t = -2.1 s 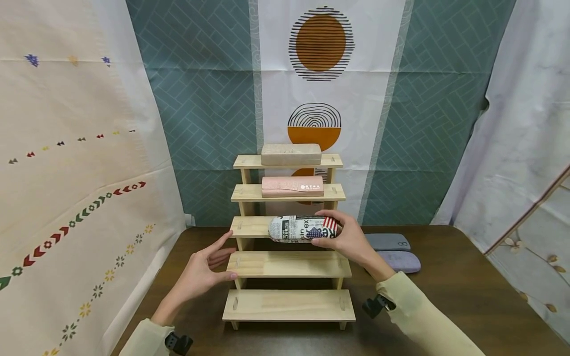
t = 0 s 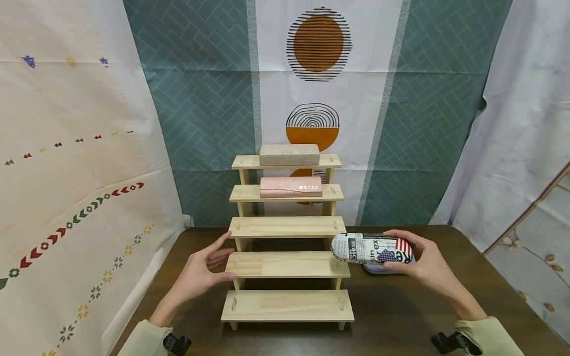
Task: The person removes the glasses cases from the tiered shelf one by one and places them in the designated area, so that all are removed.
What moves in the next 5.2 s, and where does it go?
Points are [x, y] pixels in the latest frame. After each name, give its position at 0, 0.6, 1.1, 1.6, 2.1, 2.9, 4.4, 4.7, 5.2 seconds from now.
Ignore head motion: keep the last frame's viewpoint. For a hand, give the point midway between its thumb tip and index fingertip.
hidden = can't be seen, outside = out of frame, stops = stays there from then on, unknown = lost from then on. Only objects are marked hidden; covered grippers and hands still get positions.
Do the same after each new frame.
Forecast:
newspaper and flag print glasses case: [372, 248] [402, 266] [408, 280] [410, 288] [407, 286] stops
right hand: [383, 249] [411, 268] [418, 279] [420, 285] [416, 284] stops

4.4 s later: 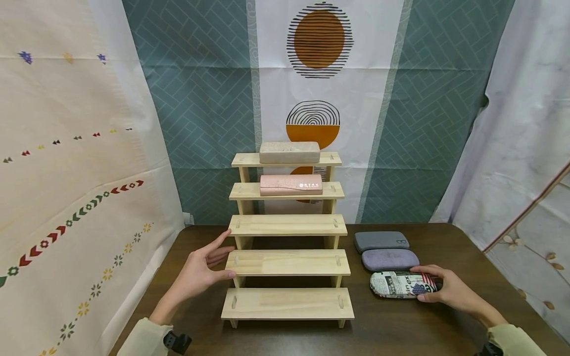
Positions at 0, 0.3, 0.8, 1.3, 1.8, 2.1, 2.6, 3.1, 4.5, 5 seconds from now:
right hand: [412, 284] [413, 284] [413, 284] [417, 271] [377, 236] [357, 218] [323, 190] [307, 184] stops

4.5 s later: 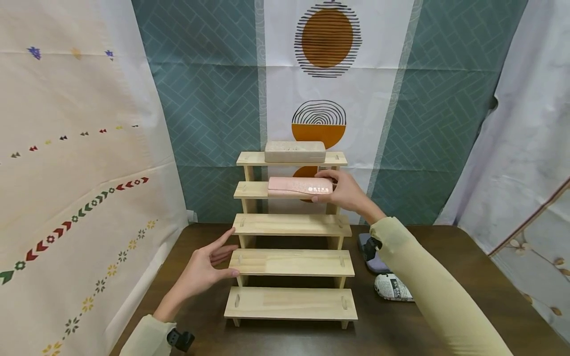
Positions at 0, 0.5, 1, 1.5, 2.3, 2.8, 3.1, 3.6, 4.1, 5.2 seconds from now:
pink glasses case: [300, 188] [303, 188] [306, 190] [315, 198] [341, 217] [361, 235] [374, 245] [396, 265] [411, 283] [426, 314]
right hand: [311, 188] [315, 187] [320, 189] [329, 198] [356, 217] [377, 235] [391, 247] [412, 266] [428, 284] [443, 311]

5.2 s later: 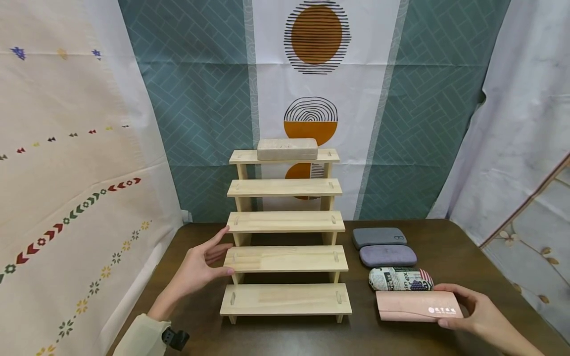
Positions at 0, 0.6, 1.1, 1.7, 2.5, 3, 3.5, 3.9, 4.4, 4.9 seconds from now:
right hand: [434, 303] [431, 304] [431, 305] [428, 308] [427, 309] [428, 309] [428, 309] [424, 293] [391, 248] [353, 195]

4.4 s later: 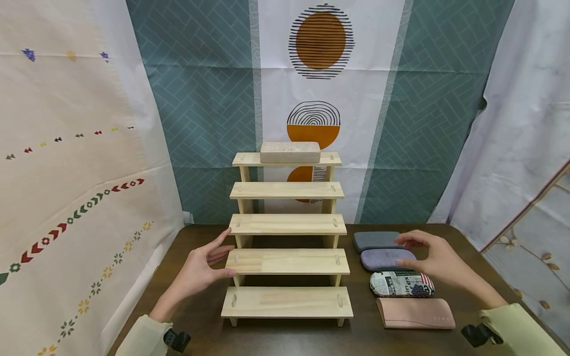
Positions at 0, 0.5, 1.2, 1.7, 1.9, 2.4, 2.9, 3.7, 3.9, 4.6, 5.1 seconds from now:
beige rectangular glasses case: [290, 152] [290, 152] [290, 152] [291, 152] [291, 152] [293, 154] [294, 155] [301, 163] [305, 166] [332, 185] [369, 204]
right hand: [392, 252] [356, 198] [323, 157] [308, 151] [307, 151] [307, 153] [305, 155] [313, 162] [317, 166] [346, 185] [384, 204]

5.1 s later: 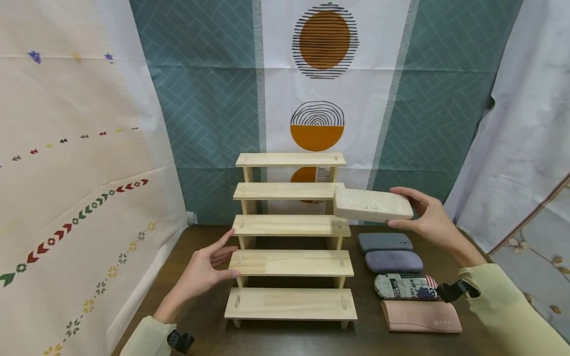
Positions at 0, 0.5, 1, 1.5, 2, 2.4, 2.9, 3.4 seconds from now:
beige rectangular glasses case: [373, 206] [409, 224] [435, 245] [455, 261] [471, 278] [481, 285] [482, 288] [480, 290]
right hand: [388, 206] [424, 226] [450, 246] [468, 261] [483, 273] [492, 281] [494, 290] [492, 292]

